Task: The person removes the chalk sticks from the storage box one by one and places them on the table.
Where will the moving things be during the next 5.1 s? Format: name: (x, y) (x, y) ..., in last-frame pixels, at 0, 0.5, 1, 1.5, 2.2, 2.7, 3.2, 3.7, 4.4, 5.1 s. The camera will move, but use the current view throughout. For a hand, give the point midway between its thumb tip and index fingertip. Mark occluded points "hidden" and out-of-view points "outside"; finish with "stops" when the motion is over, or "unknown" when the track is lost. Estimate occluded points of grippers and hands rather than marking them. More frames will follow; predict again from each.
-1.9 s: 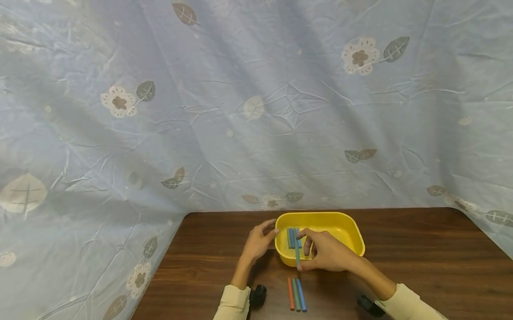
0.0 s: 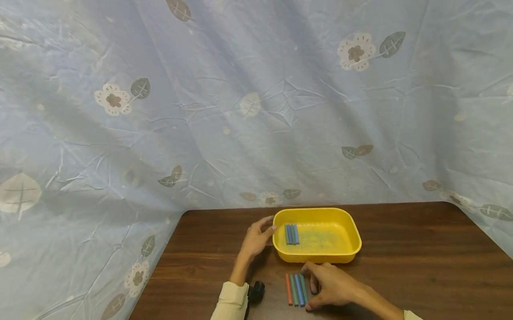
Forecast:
right hand: (302, 290) (301, 289) (301, 286) (297, 273) (293, 237) (296, 229) (295, 230) (294, 233) stops

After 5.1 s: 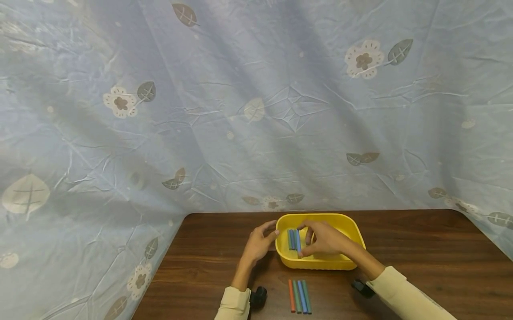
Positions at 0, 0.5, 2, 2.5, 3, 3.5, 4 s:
light blue chalk stick: (298, 243) (301, 254) (309, 290) (311, 294) stops
right hand: (297, 240) (298, 252) (306, 287) (309, 292) (309, 295) (309, 291) (303, 276)

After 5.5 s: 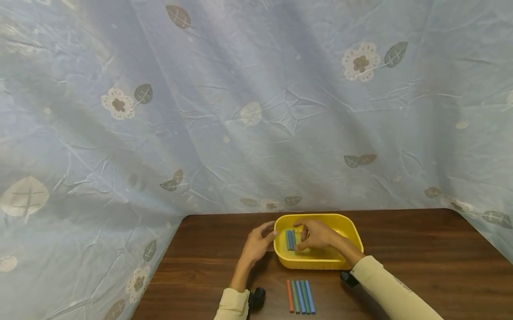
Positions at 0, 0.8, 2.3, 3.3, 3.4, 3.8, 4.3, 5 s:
green chalk stick: (294, 240) (294, 240) (296, 250) (314, 290) (314, 291) (315, 295) stops
right hand: (293, 235) (292, 239) (294, 249) (311, 287) (311, 289) (312, 293) stops

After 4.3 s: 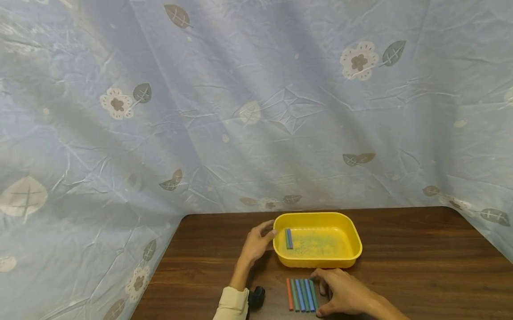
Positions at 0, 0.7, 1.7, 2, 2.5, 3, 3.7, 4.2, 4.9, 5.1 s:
dark blue chalk stick: (290, 239) (290, 239) (290, 239) (290, 239) (290, 239) (291, 240) (290, 239) (293, 237) (299, 250) (302, 255)
right hand: (310, 295) (310, 293) (293, 235) (292, 230) (288, 235) (288, 238) (288, 238) (291, 235) (296, 248) (297, 254)

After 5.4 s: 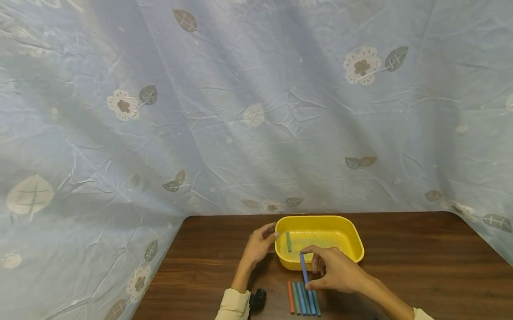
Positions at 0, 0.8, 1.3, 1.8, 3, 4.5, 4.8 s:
dark blue chalk stick: (304, 269) (317, 292) (320, 296) stops
right hand: (300, 267) (313, 290) (316, 294) (317, 297) (315, 291) (294, 236) (291, 237)

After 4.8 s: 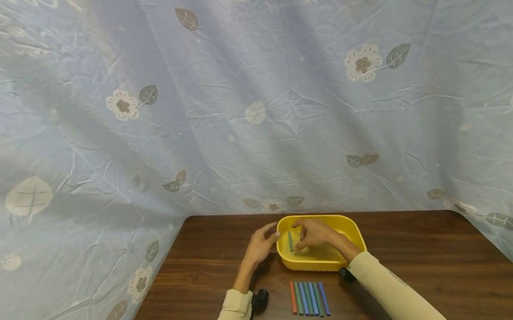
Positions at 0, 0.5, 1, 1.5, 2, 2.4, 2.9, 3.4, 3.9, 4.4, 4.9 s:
green chalk stick: (291, 242) (290, 242) (291, 240) (296, 238) (301, 249) (310, 265) (321, 280) (327, 294) (329, 298) stops
right hand: (292, 237) (289, 241) (289, 240) (294, 236) (298, 247) (307, 262) (318, 278) (323, 291) (326, 295) stops

